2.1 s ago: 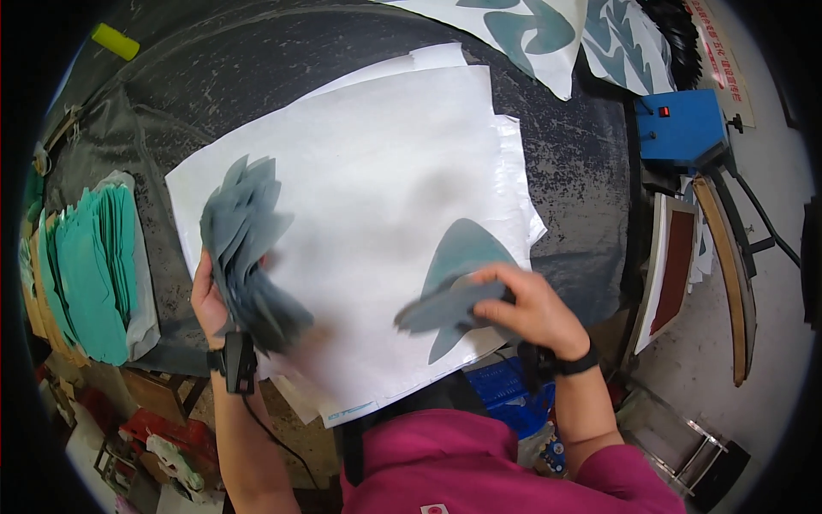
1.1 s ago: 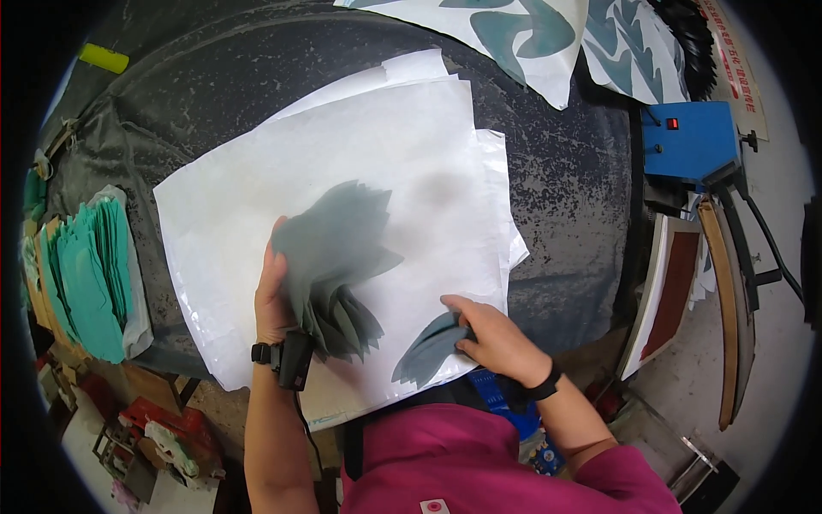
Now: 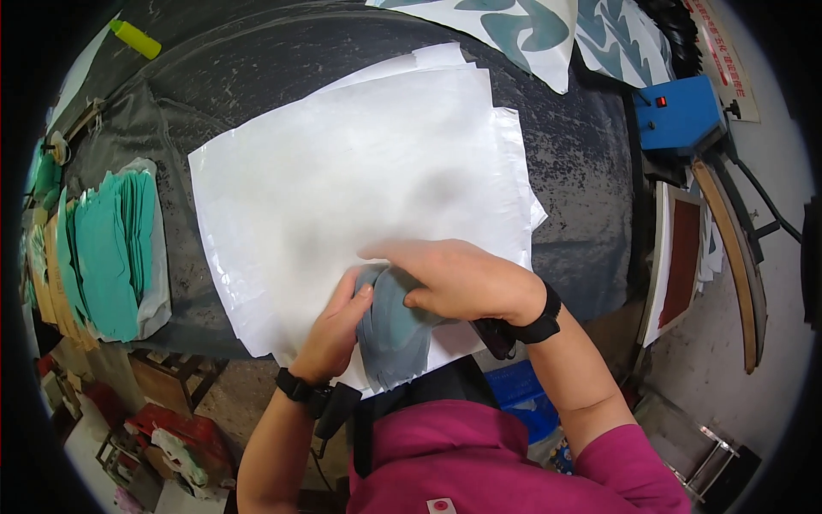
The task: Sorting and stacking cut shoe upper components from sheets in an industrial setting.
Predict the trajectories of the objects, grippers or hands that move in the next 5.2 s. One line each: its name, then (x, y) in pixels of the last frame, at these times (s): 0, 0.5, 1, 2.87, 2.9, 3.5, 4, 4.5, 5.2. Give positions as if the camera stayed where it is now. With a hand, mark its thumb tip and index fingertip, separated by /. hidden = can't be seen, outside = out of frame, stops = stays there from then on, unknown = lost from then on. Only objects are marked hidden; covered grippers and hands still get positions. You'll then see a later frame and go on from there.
thick stack of grey-green shoe pieces: (389, 328) (364, 274) (365, 209) (388, 252) (388, 253) (342, 309) (225, 396) (248, 368) (265, 359)
white backing sheet: (507, 26) (507, 26) (507, 26) outside outside (432, 36) (381, 259) (381, 244) (381, 244)
small bunch of grey-green shoe pieces: hidden hidden hidden (472, 46) (472, 46) (480, 115) (482, 259) (490, 250) (475, 216)
grey-green curved shoe piece: hidden hidden hidden hidden hidden hidden (425, 351) (441, 333) (441, 333)
grey-green curved shoe piece: hidden hidden hidden hidden hidden hidden (382, 318) (398, 308) (398, 308)
left hand: (377, 293)/(380, 266) (330, 304)/(319, 258) (335, 232)/(330, 210) (346, 257)/(350, 234) (347, 257)/(351, 234) (289, 305)/(320, 285) (219, 394)/(232, 371) (215, 378)/(224, 353) (229, 370)/(241, 347)
right hand: (414, 292)/(373, 253) (472, 270)/(475, 240) (447, 283)/(451, 275) (542, 63)/(552, 68) (542, 62)/(551, 66) (548, 101)/(532, 99) (497, 175)/(498, 172) (537, 213)/(530, 190) (498, 233)/(484, 202)

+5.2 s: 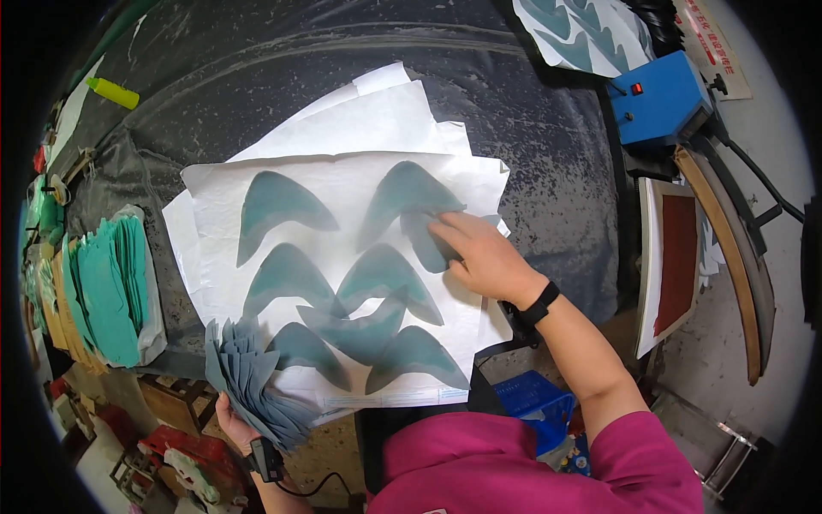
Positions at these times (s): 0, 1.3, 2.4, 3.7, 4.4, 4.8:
thick stack of grey-green shoe pieces: (250, 383) (257, 326) (285, 303) (247, 304) (226, 334) (229, 310)
small bunch of grey-green shoe pieces: (430, 240) (414, 207) (388, 188) (378, 262) (399, 248) (277, 263)
left hand: (219, 392)/(229, 372) (221, 336)/(237, 314) (243, 304)/(261, 284) (211, 307)/(227, 289) (202, 332)/(216, 317) (207, 321)/(216, 308)
right hand: (458, 255)/(440, 225) (439, 220)/(445, 212) (400, 185)/(420, 185) (388, 273)/(401, 239) (430, 246)/(436, 217) (298, 267)/(307, 234)

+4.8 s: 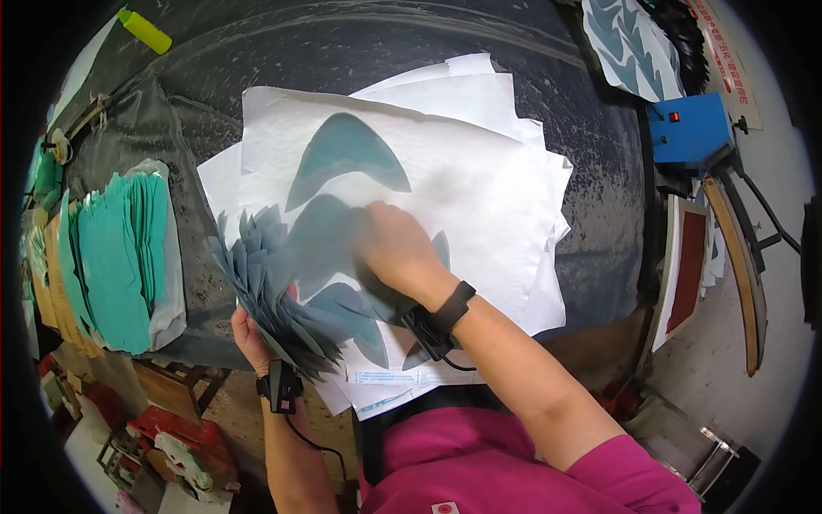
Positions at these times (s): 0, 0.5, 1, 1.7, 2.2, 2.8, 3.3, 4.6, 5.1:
thick stack of grey-green shoe pieces: (270, 289) (311, 322) (315, 327) (310, 317) (350, 352) (322, 322) (283, 268) stops
small bunch of grey-green shoe pieces: (337, 238) (343, 250) (338, 213) (394, 169) (363, 347) hidden hidden hidden hidden
grey-green curved shoe piece: (349, 315) (349, 315) (349, 315) (349, 315) hidden hidden (356, 309) (478, 186) (478, 186)
grey-green curved shoe piece: (478, 334) (478, 334) (478, 334) (478, 334) (478, 334) (478, 334) (478, 334) (455, 337) (529, 286)
left hand: (241, 301)/(255, 286) (267, 324)/(283, 303) (271, 330)/(291, 304) (268, 325)/(286, 300) (337, 335)/(335, 284) (280, 339)/(279, 294) (234, 284)/(262, 259) stops
right hand: (362, 243)/(372, 209) (368, 257)/(376, 212) (356, 217)/(366, 179) (422, 167)/(424, 142) (385, 344)/(364, 310) (384, 302)/(374, 258) (366, 305)/(367, 293) (479, 317)/(484, 310) (556, 279)/(558, 266)

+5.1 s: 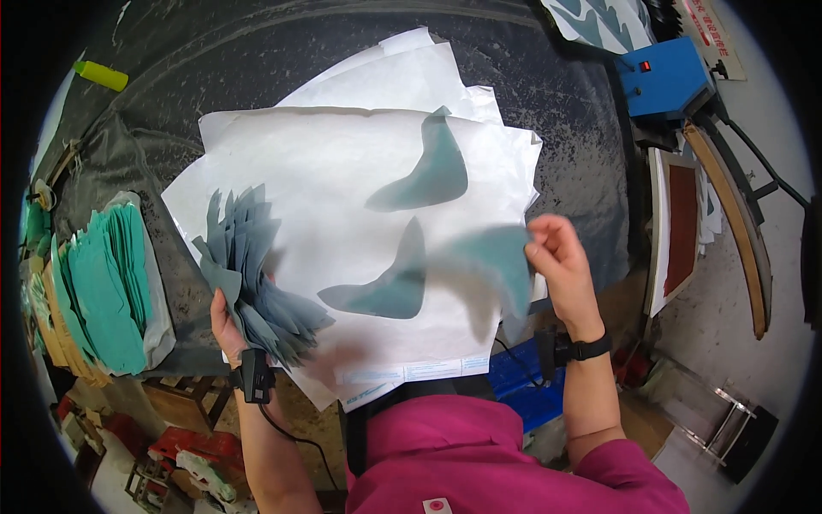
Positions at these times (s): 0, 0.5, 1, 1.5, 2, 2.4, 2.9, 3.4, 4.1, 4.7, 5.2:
thick stack of grey-green shoe pieces: (253, 276) (259, 283) (260, 285) (264, 282) (265, 282) (294, 292) (311, 272) (325, 274) (365, 288) (354, 220) (354, 251)
grey-green curved shoe piece: (433, 173) (433, 173) (433, 173) (389, 185) (385, 212) (376, 230) (353, 228) (428, 194) hidden hidden hidden
grey-green curved shoe piece: (495, 261) (431, 180) (431, 180) (395, 205) hidden hidden hidden hidden hidden hidden hidden
grey-green curved shoe piece: (394, 288) (394, 288) (426, 217) (401, 224) hidden hidden hidden hidden hidden hidden hidden
left hand: (215, 290)/(236, 265) (218, 297)/(239, 274) (221, 299)/(240, 278) (221, 299)/(239, 277) (222, 298)/(239, 277) (244, 309)/(277, 268) (267, 283)/(291, 251) (270, 281)/(291, 259) (351, 271)/(338, 239) (325, 272)/(330, 230) (328, 275)/(321, 246)
right hand: (525, 250)/(526, 236) (432, 265)/(443, 249) (456, 205)/(459, 209) (410, 188)/(412, 157) (415, 228)/(435, 191) (417, 237)/(425, 195) (384, 235)/(382, 197) (456, 205)/(450, 179) (385, 243)/(372, 222) (411, 254)/(401, 243) (594, 44)/(575, 52)

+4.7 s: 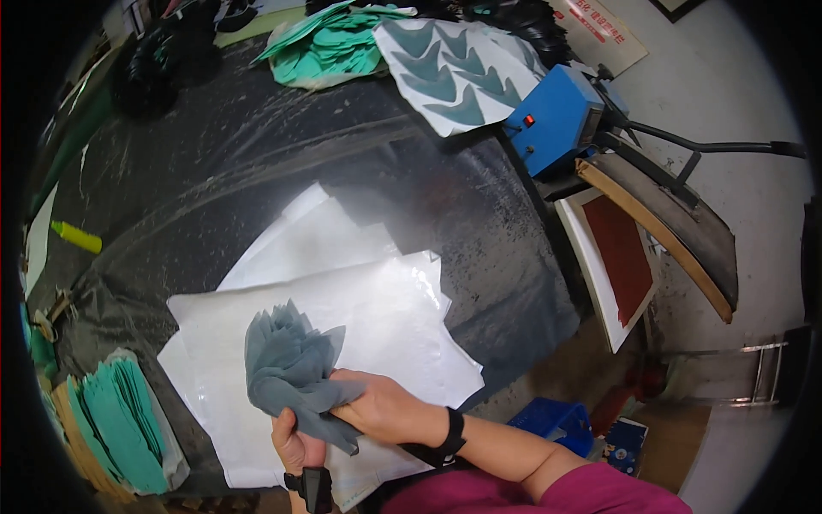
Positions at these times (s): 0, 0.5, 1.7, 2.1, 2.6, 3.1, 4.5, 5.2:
thick stack of grey-green shoe pieces: (295, 370) (314, 385) (214, 506) outside (254, 442) (259, 378) (252, 376) (253, 370)
white backing sheet: (460, 75) (460, 75) (349, 340) (333, 368) (352, 365) (355, 372) stops
small bunch of grey-green shoe pieces: hidden hidden hidden (441, 344) (391, 282) (377, 303) (418, 372) (447, 405)
left hand: (286, 410)/(286, 376) (295, 409)/(288, 385) (211, 497)/(209, 483) (200, 505)/(206, 499) (207, 423)/(219, 409) (228, 395)/(238, 377) (226, 392)/(236, 372) (224, 386)/(234, 369)
right hand: (336, 391)/(331, 382) (471, 125)/(460, 139) (453, 372)/(438, 369) (460, 316)/(440, 318) (400, 254)/(403, 244) (390, 286)/(397, 278) (430, 372)/(428, 350) (470, 395)/(455, 365)

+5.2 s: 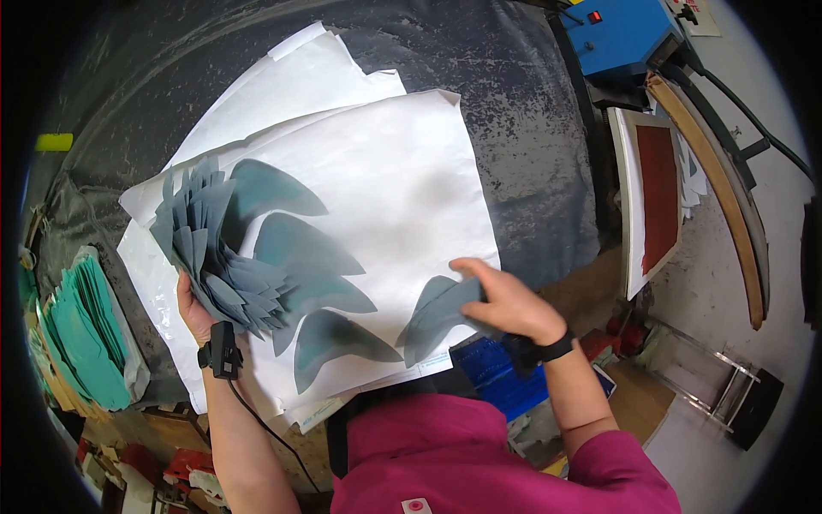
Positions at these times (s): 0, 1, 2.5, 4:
thick stack of grey-green shoe pieces: (216, 251) (176, 295) (186, 278) (291, 310)
small bunch of grey-green shoe pieces: (439, 312) (255, 218) (289, 286) (333, 417)
left hand: (181, 272)/(195, 250) (164, 319)/(181, 278) (174, 310)/(183, 277) (264, 320)/(240, 260)
right hand: (469, 305)/(458, 264) (289, 199)/(295, 177) (312, 272)/(303, 240) (371, 398)/(327, 376)

